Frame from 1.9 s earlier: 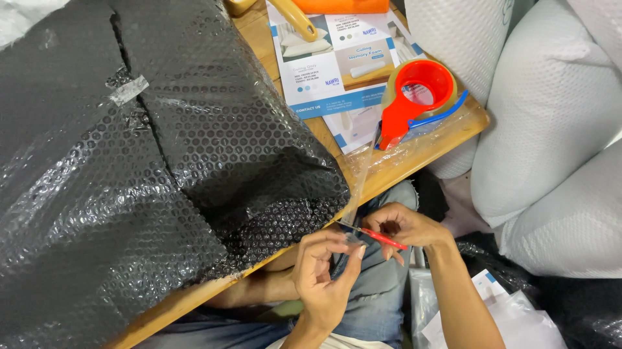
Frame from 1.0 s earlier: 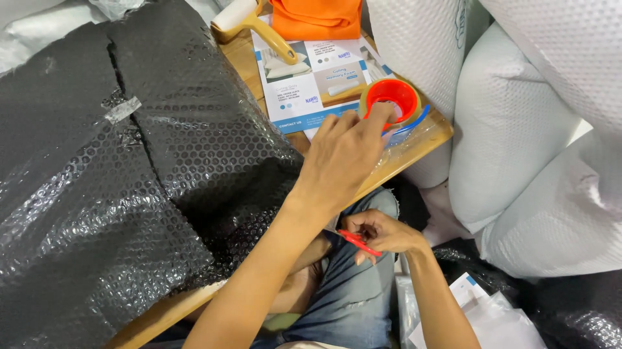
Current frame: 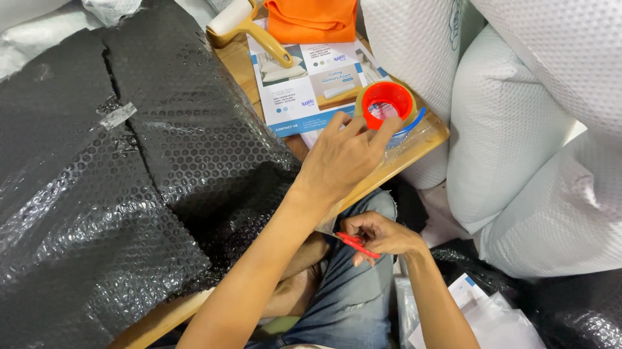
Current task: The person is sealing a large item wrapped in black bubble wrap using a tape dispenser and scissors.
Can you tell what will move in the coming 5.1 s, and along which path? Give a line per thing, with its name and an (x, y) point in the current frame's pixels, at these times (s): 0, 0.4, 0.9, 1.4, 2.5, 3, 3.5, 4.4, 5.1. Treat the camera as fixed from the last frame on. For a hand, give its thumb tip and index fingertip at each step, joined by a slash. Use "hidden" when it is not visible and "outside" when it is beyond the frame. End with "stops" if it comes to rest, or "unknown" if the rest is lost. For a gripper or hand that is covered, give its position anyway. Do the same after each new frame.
red-handled scissors: (351, 241) (351, 242) (354, 242) (347, 246) (385, 245) (404, 234) (397, 228) (392, 218) (390, 217)
strip of clear tape: (328, 219) (328, 219) (328, 219) (330, 203) (342, 213) (354, 211) stops
left hand: (373, 129)/(392, 120) (372, 135)/(386, 134) (314, 220)/(305, 213) (328, 233)/(327, 230) (337, 249)/(323, 243) (348, 252)/(348, 225) (349, 250)/(349, 206) stops
right hand: (355, 264)/(359, 247) (355, 264)/(359, 247) (361, 267)/(367, 245) (352, 276)/(362, 244) (399, 271)/(389, 246) (376, 233)/(397, 234) (373, 227)/(399, 224) (370, 224)/(392, 217) (369, 224)/(391, 216)

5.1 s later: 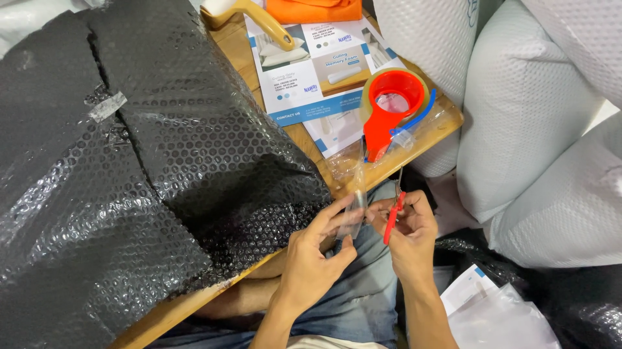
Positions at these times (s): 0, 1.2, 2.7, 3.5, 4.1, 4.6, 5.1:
red-handled scissors: (396, 210) (404, 251) (386, 236) (386, 236) (383, 235) stops
left hand: (349, 246)/(352, 195) (350, 248)/(345, 205) (344, 245)/(349, 214) stops
right hand: (372, 217)/(396, 209) (392, 271)/(400, 251) (397, 258)/(387, 238) (395, 258)/(389, 239) (389, 258)/(397, 239) (387, 257)/(398, 239) (385, 256)/(398, 239)

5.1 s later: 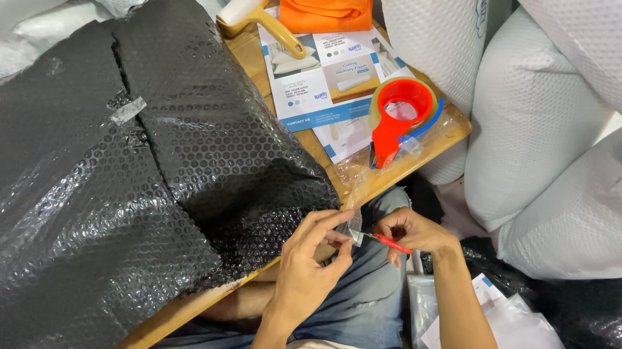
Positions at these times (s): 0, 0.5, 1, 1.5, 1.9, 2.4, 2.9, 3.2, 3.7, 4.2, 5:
red-handled scissors: (384, 240) (387, 241) (386, 243) (386, 244) (384, 243) (385, 244) (384, 243) (384, 244) (382, 244) (381, 252) (482, 157)
left hand: (348, 248)/(352, 215) (349, 249)/(353, 216) (349, 249)/(353, 216) (351, 251)/(355, 218) (352, 252)/(356, 219) (353, 252)/(359, 220) (354, 251)/(358, 218) (355, 252)/(359, 219) (356, 253)/(360, 220) (353, 257)/(357, 220) (343, 260)/(356, 225)
right hand: (388, 261)/(401, 244) (396, 267)/(397, 244) (399, 272)/(393, 245) (396, 268)/(394, 245) (392, 265)/(394, 246) (391, 264)/(393, 245) (390, 266)/(392, 248) (389, 266)/(393, 248) (386, 266)/(396, 247) (388, 275)/(384, 255) (474, 169)/(482, 196)

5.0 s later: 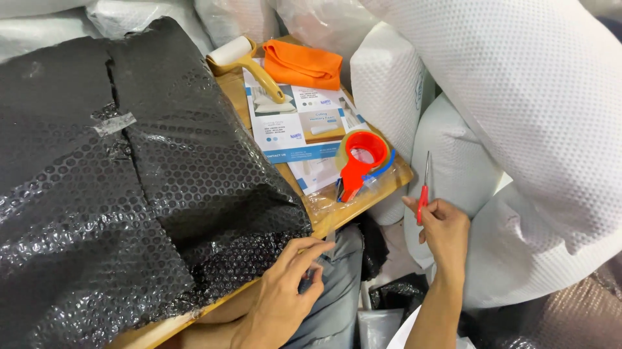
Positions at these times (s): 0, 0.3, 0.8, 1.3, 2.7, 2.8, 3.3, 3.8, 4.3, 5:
red-handled scissors: (424, 196) (402, 174) (397, 176) (397, 176) (397, 176) (397, 176) (397, 176) (397, 176) (397, 176) (398, 181)
strip of clear tape: (330, 228) (330, 228) (330, 228) (330, 228) (314, 236) (314, 236) (316, 236) (319, 235) (320, 233) (313, 236)
left hand: (318, 279)/(332, 246) (315, 278)/(328, 262) (318, 295)/(313, 282) (340, 283)/(327, 273) (292, 271)/(287, 264) (292, 271)/(287, 264) (292, 270)/(287, 265) (298, 269)/(294, 264) (305, 261)/(291, 239) (306, 260)/(297, 244)
right hand: (418, 205)/(425, 226) (405, 186)/(418, 200) (418, 184)/(430, 194) (369, 260)/(346, 274) (400, 181)/(395, 184) (401, 183)/(398, 183) (400, 183)/(393, 182) (390, 172)/(402, 189) (416, 185)/(422, 193) (397, 197)/(408, 193)

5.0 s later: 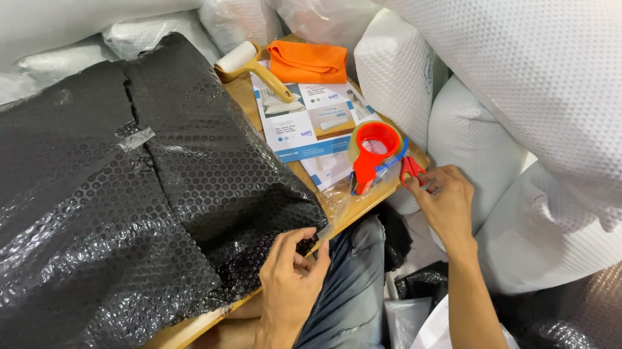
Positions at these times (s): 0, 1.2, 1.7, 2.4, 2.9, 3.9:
red-handled scissors: (409, 168) (371, 270) (368, 261) (362, 256) stops
strip of clear tape: (328, 227) (341, 222) stops
left hand: (322, 248)/(312, 233) (333, 257)/(346, 246) (337, 252)/(339, 231) (333, 252)/(335, 235) (337, 251)/(334, 232) (337, 253)/(325, 233)
right hand: (409, 183)/(421, 179) (378, 290)/(369, 276) (377, 281)/(367, 268) (370, 279)/(365, 262) stops

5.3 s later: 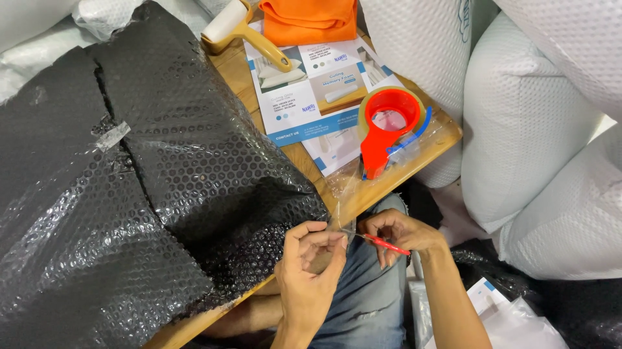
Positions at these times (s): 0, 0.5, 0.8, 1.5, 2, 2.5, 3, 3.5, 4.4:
left hand: (346, 249)/(324, 228) (345, 249)/(324, 227) (345, 249)/(323, 226) (345, 247)/(324, 229) (345, 249)/(324, 229) (344, 249)/(325, 230) (347, 249)/(345, 226) (349, 252)/(347, 228) (353, 254)/(342, 224)

